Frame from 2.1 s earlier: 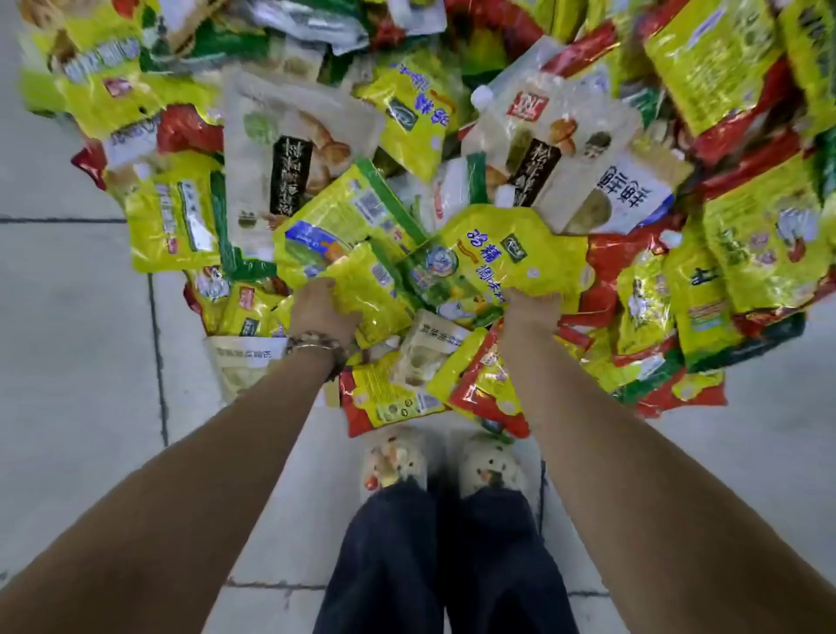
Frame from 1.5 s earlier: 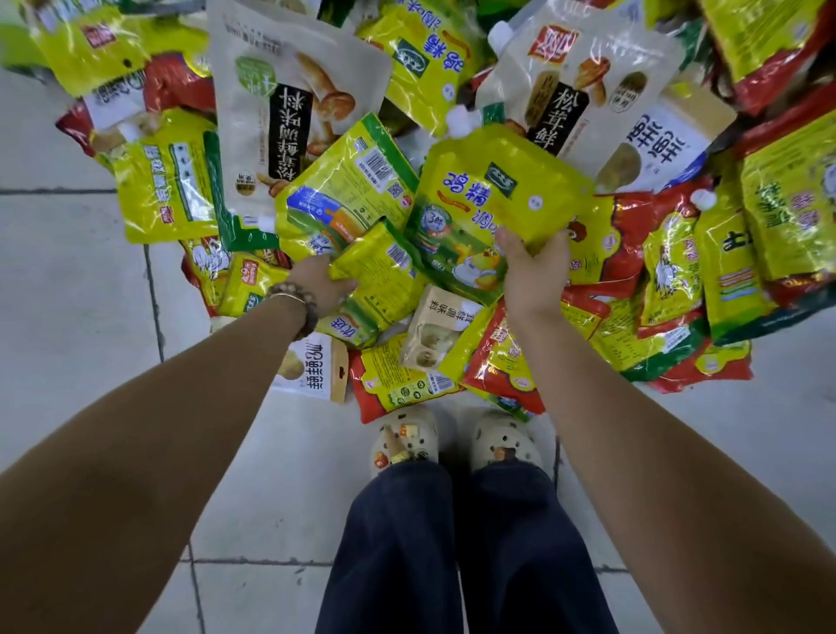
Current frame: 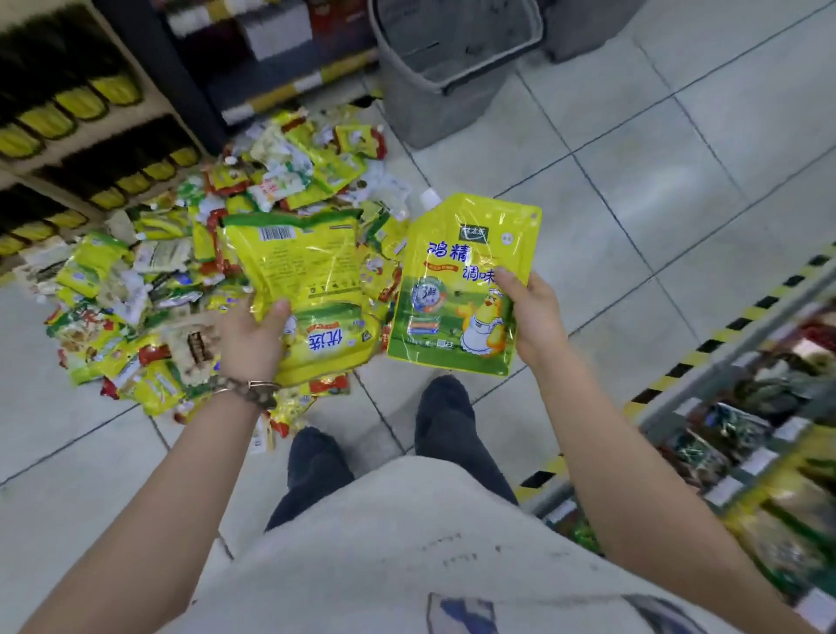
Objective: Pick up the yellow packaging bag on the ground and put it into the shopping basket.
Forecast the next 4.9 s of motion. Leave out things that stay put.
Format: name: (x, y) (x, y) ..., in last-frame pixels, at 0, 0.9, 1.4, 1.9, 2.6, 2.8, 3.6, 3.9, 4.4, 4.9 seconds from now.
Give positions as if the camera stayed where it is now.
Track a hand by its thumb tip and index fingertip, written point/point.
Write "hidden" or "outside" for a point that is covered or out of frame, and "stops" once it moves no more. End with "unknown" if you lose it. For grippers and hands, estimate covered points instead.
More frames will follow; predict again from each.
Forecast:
yellow seasoning bag with green edge: (308, 294) (517, 22) outside outside (405, 100) (405, 102) (403, 82) stops
yellow spouted pouch with blue lettering and cartoon chicken: (464, 284) (631, 4) outside outside (439, 88) (438, 93) (436, 73) (436, 73) (436, 73) hidden
left hand: (285, 300)/(249, 288) outside/(473, 14) outside outside (401, 96)/(392, 105) (399, 99)/(391, 109) (427, 24)/(403, 29) (397, 79)/(378, 89) (371, 169)/(358, 178) (356, 175)/(356, 175)
right hand: (491, 274)/(488, 270) outside outside outside (439, 78)/(445, 86) (441, 90)/(446, 90) (443, 14)/(437, 4) (402, 51)/(391, 45) (356, 145)/(345, 140) (336, 164)/(328, 157)

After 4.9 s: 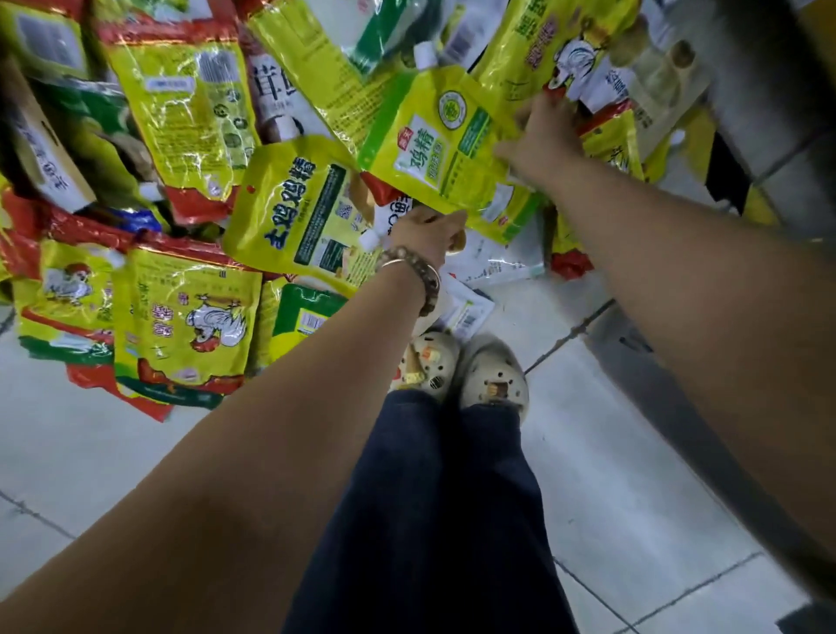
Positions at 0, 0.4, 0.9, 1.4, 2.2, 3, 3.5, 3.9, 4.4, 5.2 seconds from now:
lime-yellow spouted chicken essence pouch: (451, 154) (430, 178) (413, 181) (348, 171) hidden (776, 349) (784, 355) outside outside hidden
large yellow rooster bag with red ends: (555, 46) (555, 46) (545, 46) outside hidden outside (817, 424) outside outside hidden
white spouted pouch with mushroom picture: (398, 220) (398, 220) (398, 220) (398, 220) (398, 220) (398, 220) (398, 220) (398, 220) (398, 220) (430, 221)
left hand: (461, 221)/(457, 223) (454, 186)/(407, 204) (437, 196)/(418, 215) (386, 205)/(365, 227) unknown
right hand: (498, 143)/(522, 111) (498, 166)/(506, 171) (547, 63)/(575, 89) (568, 25)/(599, 18) unknown

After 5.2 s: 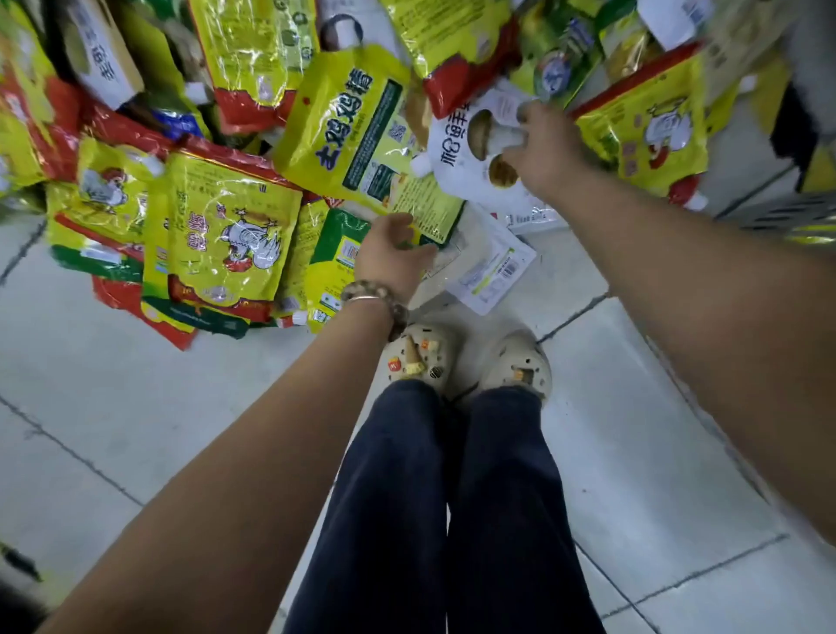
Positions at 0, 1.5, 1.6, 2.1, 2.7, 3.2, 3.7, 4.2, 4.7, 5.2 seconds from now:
white spouted pouch with mushroom picture: (481, 150) (426, 237) (426, 240) (409, 247) (404, 256) (299, 227) (270, 235) (135, 192) hidden outside
white and green MSG pouch: (529, 213) (532, 194) (536, 204) (586, 231) (458, 223) (376, 249) (355, 259) (336, 271) hidden outside
yellow spouted pouch with dark green band and QR codes: (366, 141) (366, 141) (366, 141) (366, 141) (366, 141) (366, 141) (430, 203) (595, 269) hidden outside
left hand: (431, 243)/(411, 215) (413, 242)/(412, 233) (410, 244)/(409, 235) (389, 252)/(388, 243) (375, 189)/(422, 214) (359, 243)/(348, 231) (333, 240)/(309, 251) (271, 251)/(279, 252) unknown
right hand: (501, 144)/(518, 115) (543, 179)/(556, 175) (547, 196)/(554, 183) (598, 228)/(611, 215) (461, 272)/(451, 281) (450, 206)/(465, 175) (420, 182)/(445, 145) (625, 255)/(674, 220) unknown

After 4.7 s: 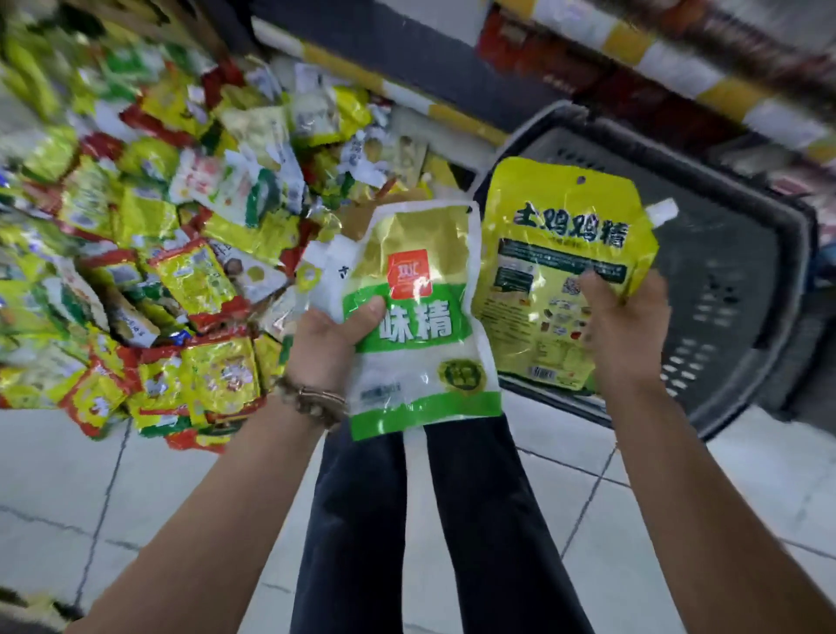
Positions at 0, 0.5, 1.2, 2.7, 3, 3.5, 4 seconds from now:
white spouted pouch with mushroom picture: (337, 275) (535, 242) (505, 253) (509, 240) stops
white and green MSG pouch: (418, 316) (553, 279) (552, 264) (552, 264) (552, 264) hidden hidden
yellow spouted pouch with dark green band and QR codes: (559, 275) (630, 301) (598, 288) (585, 289) (585, 289) hidden hidden
left hand: (387, 302)/(387, 335) (541, 264)/(528, 260) (501, 233)/(489, 230) (365, 352)/(355, 328) (308, 386)/(295, 370) (301, 389)/(297, 382) (283, 381)/(305, 375)
right hand: (586, 273)/(598, 268) (644, 294)/(656, 294) (603, 296)/(628, 286) (399, 309)/(413, 274) (335, 336)/(341, 316) (305, 363)/(318, 343) (309, 368)/(308, 353)

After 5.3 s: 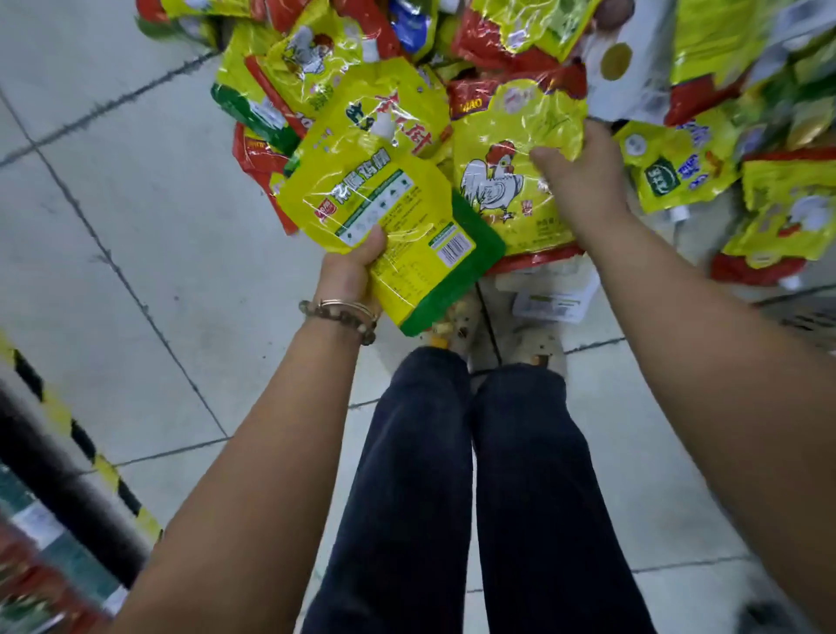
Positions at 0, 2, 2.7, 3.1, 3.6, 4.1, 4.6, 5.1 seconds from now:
yellow spouted pouch with green base: (389, 229) outside outside stops
yellow red-trimmed bag with white rooster: (516, 170) (835, 487) outside stops
off-white spouted pouch with red logo and green text: (542, 275) (542, 275) (542, 275) (542, 275) (546, 201) (575, 245) (440, 210) (378, 193)
red and yellow spouted pouch: (468, 186) (468, 186) (468, 186) (468, 186) (468, 186) (468, 186) (498, 189) (487, 205)
left hand: (388, 235)/(391, 221) outside outside (672, 308)/(666, 251) (525, 239)/(519, 217) (539, 228)/(495, 209) (443, 223)/(437, 218) (387, 212)/(380, 204)
right hand: (530, 144)/(555, 126) outside outside (811, 350)/(824, 319) (564, 216)/(599, 211) (593, 263)/(611, 243) (524, 198)/(529, 203) (498, 215)/(516, 202)

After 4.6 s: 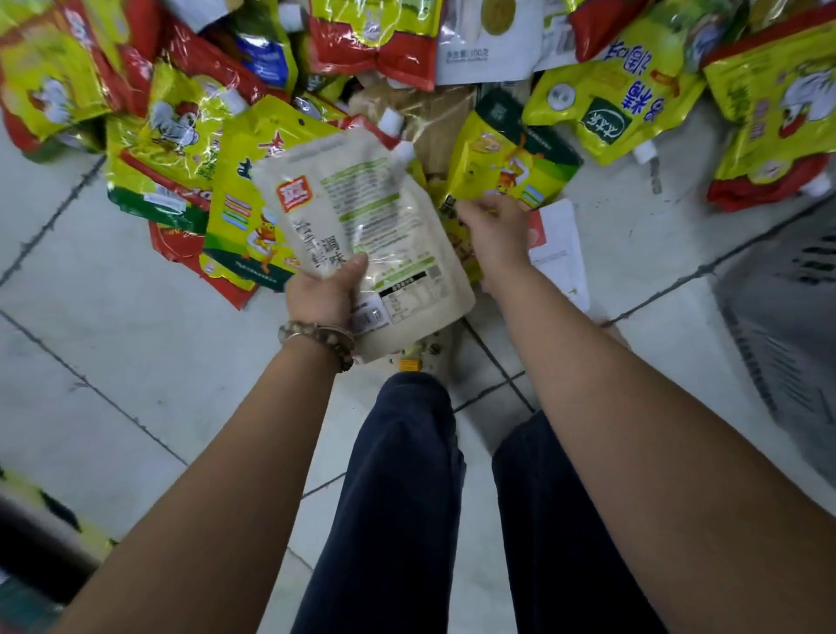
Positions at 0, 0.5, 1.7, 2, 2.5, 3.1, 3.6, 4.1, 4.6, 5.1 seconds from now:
off-white spouted pouch with red logo and green text: (363, 242) (288, 247) outside outside outside outside outside outside hidden hidden
red and yellow spouted pouch: (425, 196) (420, 217) outside outside outside outside outside outside hidden hidden
small white packet with red label: (558, 255) (558, 255) (558, 255) (558, 255) (558, 255) (558, 255) (558, 255) (558, 255) (528, 265) (584, 216)
left hand: (368, 256)/(358, 253) (299, 266)/(290, 260) outside outside outside outside unknown
right hand: (454, 197)/(465, 199) (433, 225)/(451, 202) outside outside outside outside outside (724, 331)/(777, 254) (535, 270)/(590, 236) (595, 215)/(608, 202)

